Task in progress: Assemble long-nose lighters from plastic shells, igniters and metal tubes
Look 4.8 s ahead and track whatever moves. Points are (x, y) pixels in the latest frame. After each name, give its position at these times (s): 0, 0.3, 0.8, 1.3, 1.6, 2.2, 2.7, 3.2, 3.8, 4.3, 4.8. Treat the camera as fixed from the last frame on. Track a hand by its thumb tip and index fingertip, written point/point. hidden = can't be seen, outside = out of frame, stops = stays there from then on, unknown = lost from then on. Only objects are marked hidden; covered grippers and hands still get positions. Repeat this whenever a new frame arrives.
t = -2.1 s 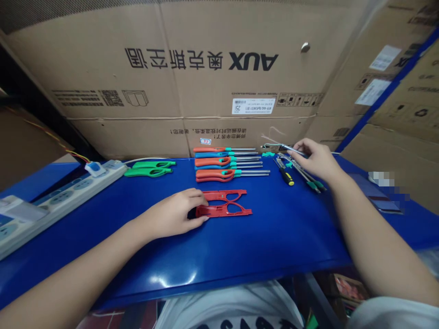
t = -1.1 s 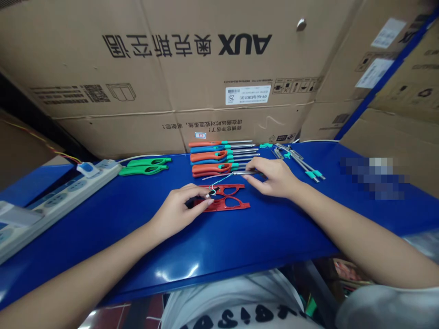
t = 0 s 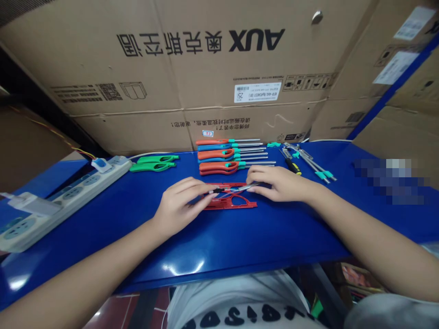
metal tube with wired igniter: (249, 187) (251, 196) (253, 196) (255, 201) (255, 199) (255, 198) (250, 200) (247, 201) (239, 205) stops
left hand: (213, 195)/(219, 190) (218, 198)/(218, 198) (219, 198)/(221, 199) (220, 203)/(221, 203) (221, 203)/(222, 204) (221, 203)/(224, 204) (221, 203)/(225, 202) (221, 202)/(226, 200) (223, 213)/(229, 199) (225, 213)/(230, 202) (225, 213)/(225, 212)
right hand: (251, 190)/(250, 190) (257, 198)/(255, 201) (259, 198)/(262, 198) (260, 207)/(262, 205) (261, 203)/(263, 201) (262, 201)/(264, 200) (252, 200)/(263, 199) (247, 202)/(257, 197) (235, 199)/(237, 198) (238, 202)/(236, 204) (236, 202)/(234, 204)

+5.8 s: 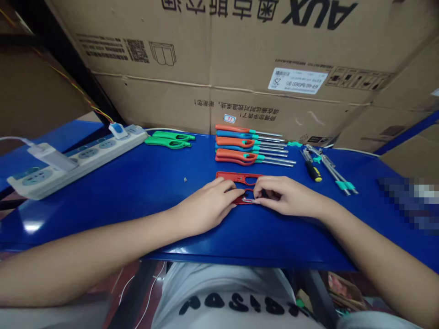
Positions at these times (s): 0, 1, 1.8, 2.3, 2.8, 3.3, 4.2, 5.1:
metal tube with wired igniter: (250, 200) (249, 204) (250, 203) (250, 204) (252, 208) (253, 208) (254, 207) (261, 206)
left hand: (237, 203)/(246, 195) (233, 206)/(241, 206) (234, 206)/(243, 206) (233, 207)/(241, 206) (231, 210)/(243, 208) (228, 211)/(243, 209) (237, 209)/(247, 209) (239, 209)/(245, 207)
right hand: (257, 203)/(257, 202) (255, 203)/(254, 205) (256, 200)/(257, 201) (257, 203)/(253, 205) (260, 207)/(256, 211) (261, 207)/(255, 211) (261, 206)/(260, 209) (263, 216)/(260, 213)

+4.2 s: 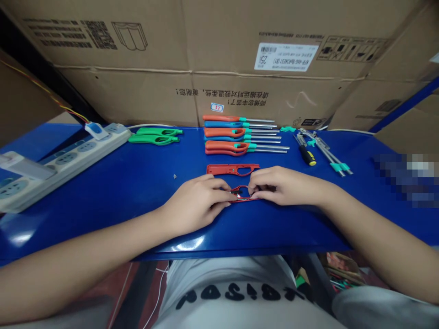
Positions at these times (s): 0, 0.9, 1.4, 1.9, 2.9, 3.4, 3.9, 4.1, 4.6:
red plastic lighter shell half: (236, 195) (235, 196) (237, 190) stops
metal tube with wired igniter: (247, 198) (254, 196) (280, 187) stops
teal plastic trigger: hidden hidden hidden hidden hidden hidden hidden (306, 137) (279, 163)
left hand: (229, 202)/(240, 201) (231, 202)/(238, 200) (230, 199)/(244, 197) (228, 196)/(243, 194) (229, 207)/(244, 208) (231, 196)/(244, 191) (233, 197)/(243, 193) (233, 197)/(241, 193) (236, 200)/(239, 197)
right hand: (253, 197)/(253, 200) (256, 207)/(253, 204) (265, 166)/(263, 165) (308, 138)/(308, 137) (311, 145)/(309, 142) (313, 150)/(309, 145) (327, 141)/(325, 139) (310, 140)/(309, 140) (286, 168)/(288, 169)

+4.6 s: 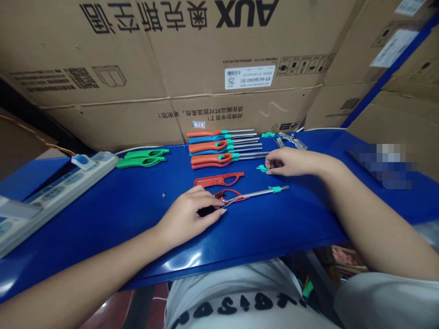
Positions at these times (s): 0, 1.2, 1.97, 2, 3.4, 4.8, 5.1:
metal tube with wired igniter: (261, 192) (261, 192) (240, 199) (240, 198) (233, 204) (237, 202) (237, 201)
teal plastic trigger: (262, 168) (241, 178) (228, 195) (228, 195) (225, 199) (228, 201) (228, 201)
left hand: (224, 211)/(227, 208) (217, 205)/(224, 194) (215, 206)/(221, 202) (215, 206)/(221, 202) (216, 210)/(223, 198) (217, 212)/(227, 199) (214, 212)/(228, 199)
right hand: (269, 173)/(272, 172) (248, 182)/(250, 182) (239, 195)/(238, 198) (239, 195)/(238, 199) (236, 200)/(238, 202) (242, 199)/(237, 199) (244, 199)/(238, 200)

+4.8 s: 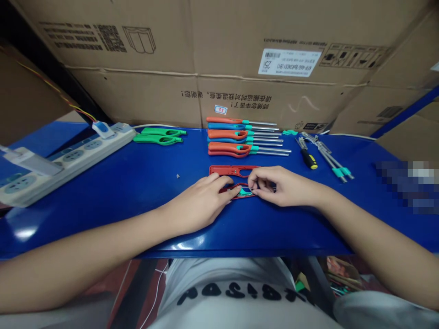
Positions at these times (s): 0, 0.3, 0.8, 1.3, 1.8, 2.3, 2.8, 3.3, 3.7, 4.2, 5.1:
metal tube with wired igniter: (254, 195) (255, 194) (254, 194) (255, 194) (258, 192) (289, 185) stops
clear plastic gas tank: hidden hidden hidden hidden hidden hidden (306, 141) (270, 139) (233, 177) stops
left hand: (231, 201)/(241, 191) (226, 200)/(243, 190) (231, 200)/(240, 198) (229, 201)/(241, 198) (231, 198)/(240, 191) (227, 196)/(239, 187) (227, 194)/(244, 189) (236, 192)/(244, 176) (237, 183)/(242, 179) (237, 175)/(233, 183) (236, 177)/(237, 182)
right hand: (257, 193)/(253, 191) (259, 193)/(253, 193) (257, 191)/(255, 194) (257, 191)/(256, 194) (262, 191)/(258, 196) (284, 142)/(281, 143) (302, 146)/(305, 148) (273, 146)/(277, 148) (238, 188)/(242, 186) (249, 200)/(249, 199) (251, 188)/(252, 190)

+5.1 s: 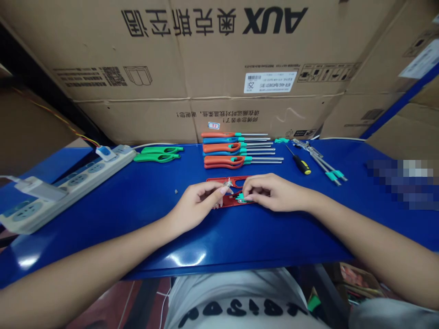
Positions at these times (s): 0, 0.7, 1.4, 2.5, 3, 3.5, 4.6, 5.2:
clear plastic gas tank: (224, 189) (225, 191) (228, 197) stops
left hand: (230, 189)/(232, 193) (233, 190)/(232, 200) (234, 197)/(233, 203) (233, 201)/(235, 207) (235, 202)/(236, 208) (235, 203)/(237, 208) (238, 201)/(238, 207) (236, 199)/(237, 208)

